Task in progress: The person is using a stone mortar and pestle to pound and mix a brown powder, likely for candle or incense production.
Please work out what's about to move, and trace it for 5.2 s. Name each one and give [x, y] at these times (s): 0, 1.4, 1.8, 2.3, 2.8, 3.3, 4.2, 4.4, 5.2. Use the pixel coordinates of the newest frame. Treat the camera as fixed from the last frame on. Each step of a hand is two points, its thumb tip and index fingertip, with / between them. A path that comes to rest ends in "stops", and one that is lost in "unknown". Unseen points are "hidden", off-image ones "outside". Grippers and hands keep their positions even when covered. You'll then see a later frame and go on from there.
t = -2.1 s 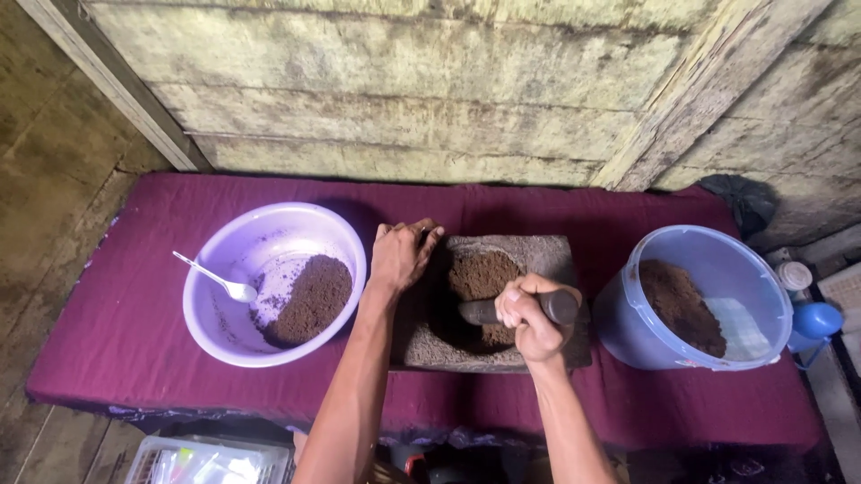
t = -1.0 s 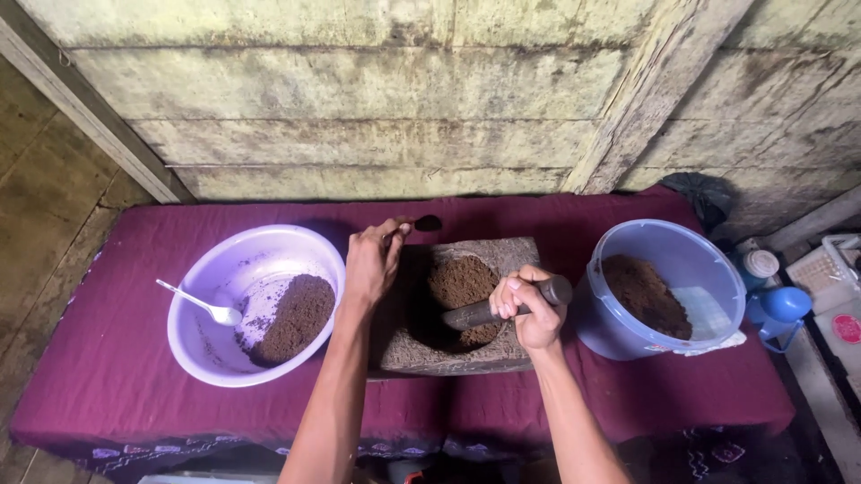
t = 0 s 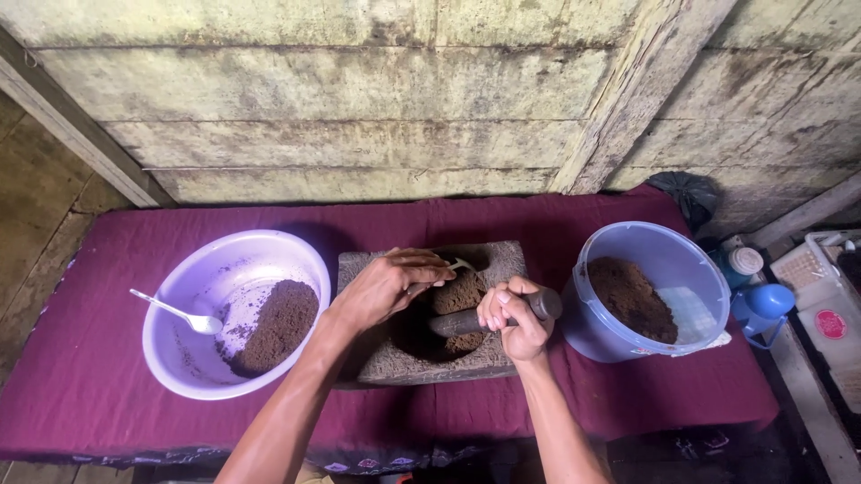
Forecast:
dark pestle: [492, 316] [489, 315] [493, 277] [493, 245] [503, 248] [496, 253] stops
small metal spoon: [445, 266] [413, 294] [400, 301] [382, 310] [393, 322] [463, 314] [454, 333] [433, 346] [444, 349]
left hand: [441, 283]/[453, 279] [417, 298]/[416, 303] [397, 298]/[398, 297] [398, 310]/[393, 312] [405, 321]/[401, 328] [457, 337]/[470, 312] [457, 342]/[470, 327] [434, 352]/[448, 335] [452, 356]/[465, 339]
right hand: [500, 294]/[509, 319] [496, 296]/[504, 318] [497, 253]/[512, 280] [499, 208]/[509, 228] [520, 207]/[524, 226] stops

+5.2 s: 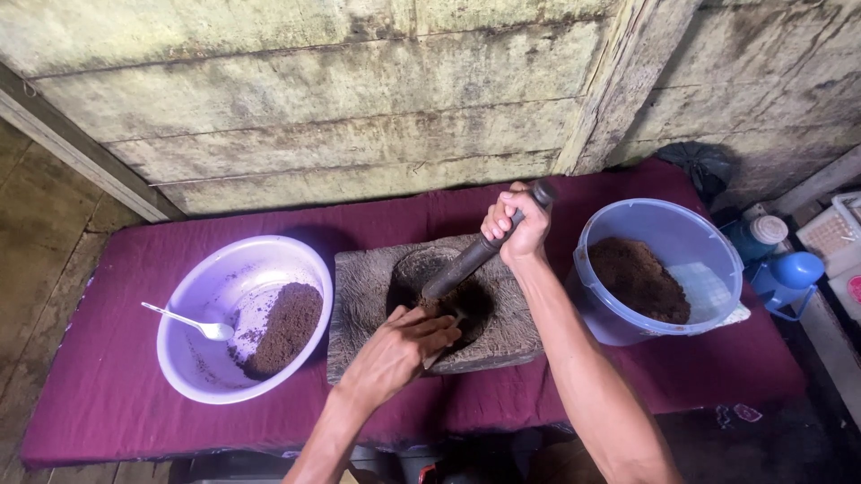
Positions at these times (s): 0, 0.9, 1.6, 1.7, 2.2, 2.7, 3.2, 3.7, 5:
dark pestle: [487, 245] [483, 247] [465, 218] [465, 219] [484, 222] [492, 228] [503, 230] [509, 237] [532, 261]
small metal spoon: [439, 344] [412, 359] [421, 301] [420, 301] [426, 304] [427, 307] [421, 305] [398, 319] [408, 325]
left hand: [447, 351]/[460, 333] [426, 351]/[438, 336] [435, 287]/[446, 283] [438, 288]/[447, 288] [430, 318]/[421, 324] [425, 313]/[428, 319] [429, 312]/[424, 317] [413, 321]/[418, 322] [414, 329]/[419, 327]
right hand: [505, 197]/[513, 214] [500, 202]/[510, 218] [491, 159]/[501, 183] [490, 160]/[500, 184] [501, 171]/[511, 194] [505, 180]/[515, 201] [518, 182]/[527, 206] [530, 189]/[538, 212] [554, 218]/[565, 244]

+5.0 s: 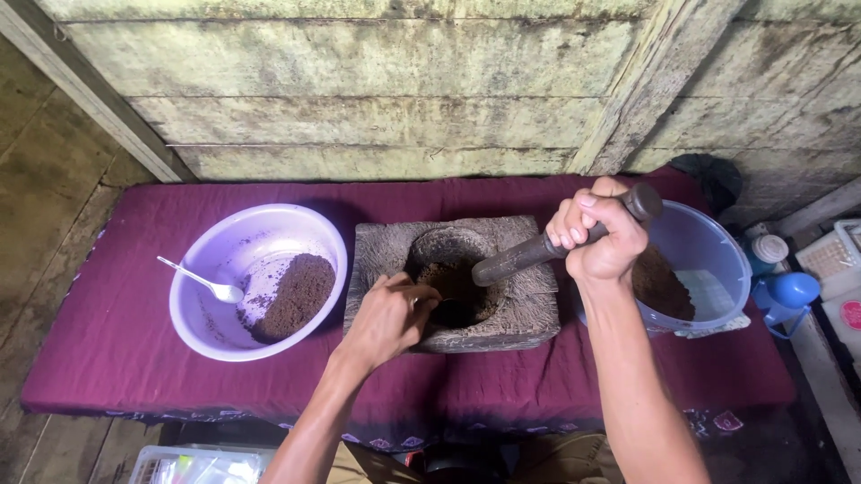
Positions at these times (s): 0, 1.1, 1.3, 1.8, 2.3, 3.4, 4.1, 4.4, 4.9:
dark pestle: [558, 242] [507, 275] [514, 284] [496, 280] [477, 287] [491, 285] [493, 286] [494, 279] [473, 298]
small metal spoon: [426, 298] [406, 248] stops
left hand: [432, 303]/[436, 301] [413, 250]/[419, 246] [410, 248]/[416, 240] stops
right hand: [585, 202]/[592, 228] [497, 252]/[510, 278] [515, 258]/[527, 284] [475, 258]/[490, 292] [454, 267]/[465, 298] [464, 267]/[484, 300] [461, 272]/[484, 306] [462, 263]/[484, 299] [432, 291]/[464, 315]

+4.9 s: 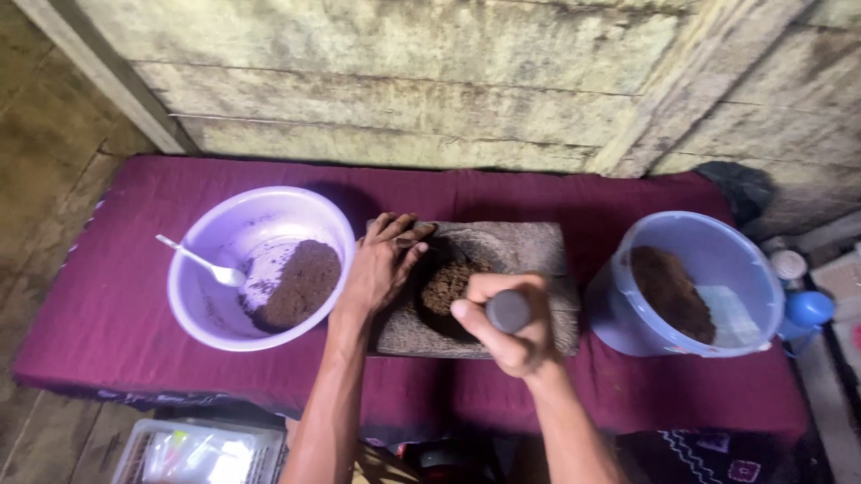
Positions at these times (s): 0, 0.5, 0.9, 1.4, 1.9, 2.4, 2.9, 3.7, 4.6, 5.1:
dark pestle: [500, 315] [524, 304] [510, 301] [502, 301] [504, 304] [508, 306] [499, 316] [499, 320] [524, 318] [540, 328]
small metal spoon: [418, 245] [417, 243] [416, 241] [415, 242] [418, 243] [418, 242] [417, 242] [424, 207] stops
left hand: [427, 244]/[430, 235] [426, 244]/[430, 235] [424, 243]/[427, 238] [424, 244]/[430, 234] [424, 244]/[431, 235] [425, 245]/[427, 238] [426, 246]/[429, 239] [431, 205]/[434, 210] [422, 211]/[418, 212] [421, 210]/[419, 219]
right hand: [457, 304]/[489, 332] [493, 286]/[512, 325] [483, 280]/[501, 314] [472, 279]/[485, 311] [478, 281]/[490, 315] [483, 280]/[494, 316] [468, 297]/[479, 331] [474, 295]/[481, 331] [525, 308]/[538, 336] [564, 321]/[573, 342]

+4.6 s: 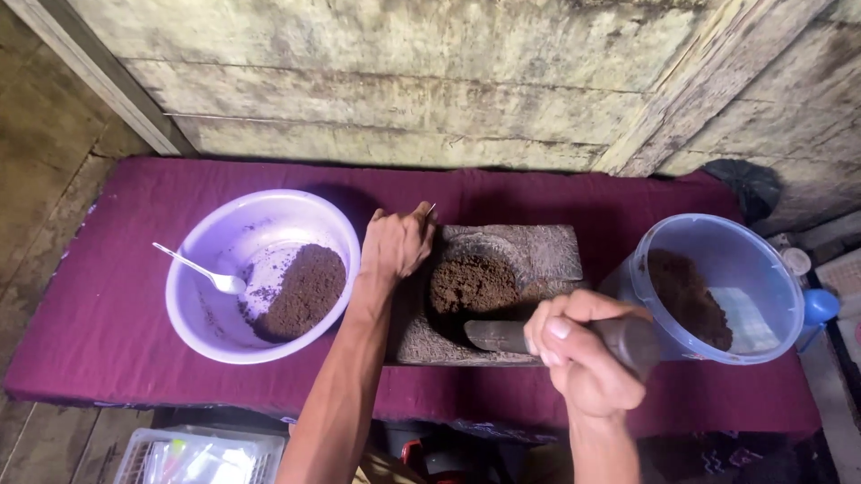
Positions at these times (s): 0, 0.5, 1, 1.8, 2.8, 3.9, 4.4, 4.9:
dark pestle: [554, 339] [569, 347] [563, 356] [522, 355] [549, 360] [503, 336] [502, 340] [509, 331]
left hand: [430, 216]/[426, 217] [430, 214]/[427, 223] [428, 214]/[424, 229] [427, 215]/[423, 231] [429, 217]/[419, 234] [432, 222]/[427, 217] [431, 221]/[426, 210] [431, 222]/[426, 208]
right hand: [556, 329]/[570, 358] [597, 341]/[606, 363] [579, 360]/[588, 385] [493, 348]/[508, 372] [550, 359]/[550, 369] [476, 327]/[491, 352] [476, 331]/[491, 357] [493, 316]/[504, 345]

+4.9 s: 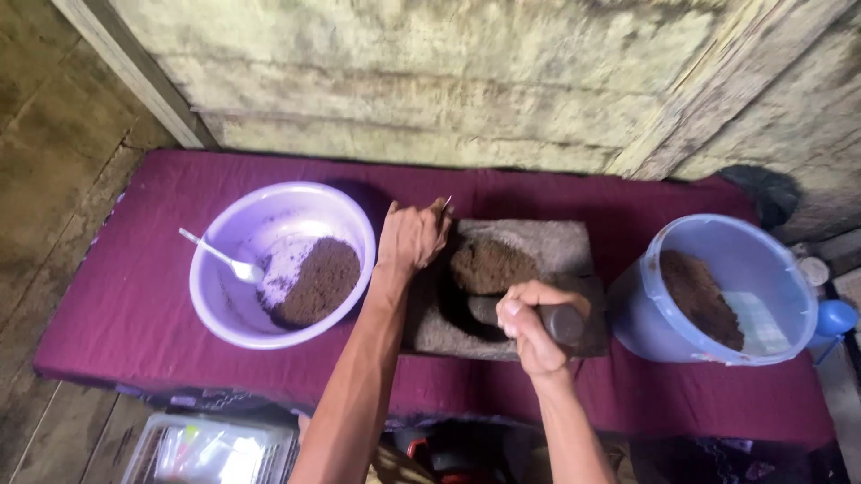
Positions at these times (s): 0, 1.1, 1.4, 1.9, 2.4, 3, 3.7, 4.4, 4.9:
dark pestle: [523, 317] [535, 333] [516, 317] [524, 318] [526, 325] [542, 328] [524, 324] [518, 307] [528, 318]
left hand: [447, 216]/[442, 203] [447, 215]/[438, 222] [448, 214]/[441, 210] [446, 210]/[435, 225] [448, 218]/[440, 214] [445, 217]/[434, 223] [447, 215]/[433, 224] [444, 222]/[440, 210] [446, 219]/[441, 202]
right hand: [508, 302]/[518, 331] [512, 321]/[520, 347] [492, 308]/[490, 326] [495, 309]/[516, 332] [503, 314]/[510, 339] [524, 315]/[528, 334] [502, 314]/[512, 326] [493, 295]/[506, 321] [497, 304]/[507, 332]

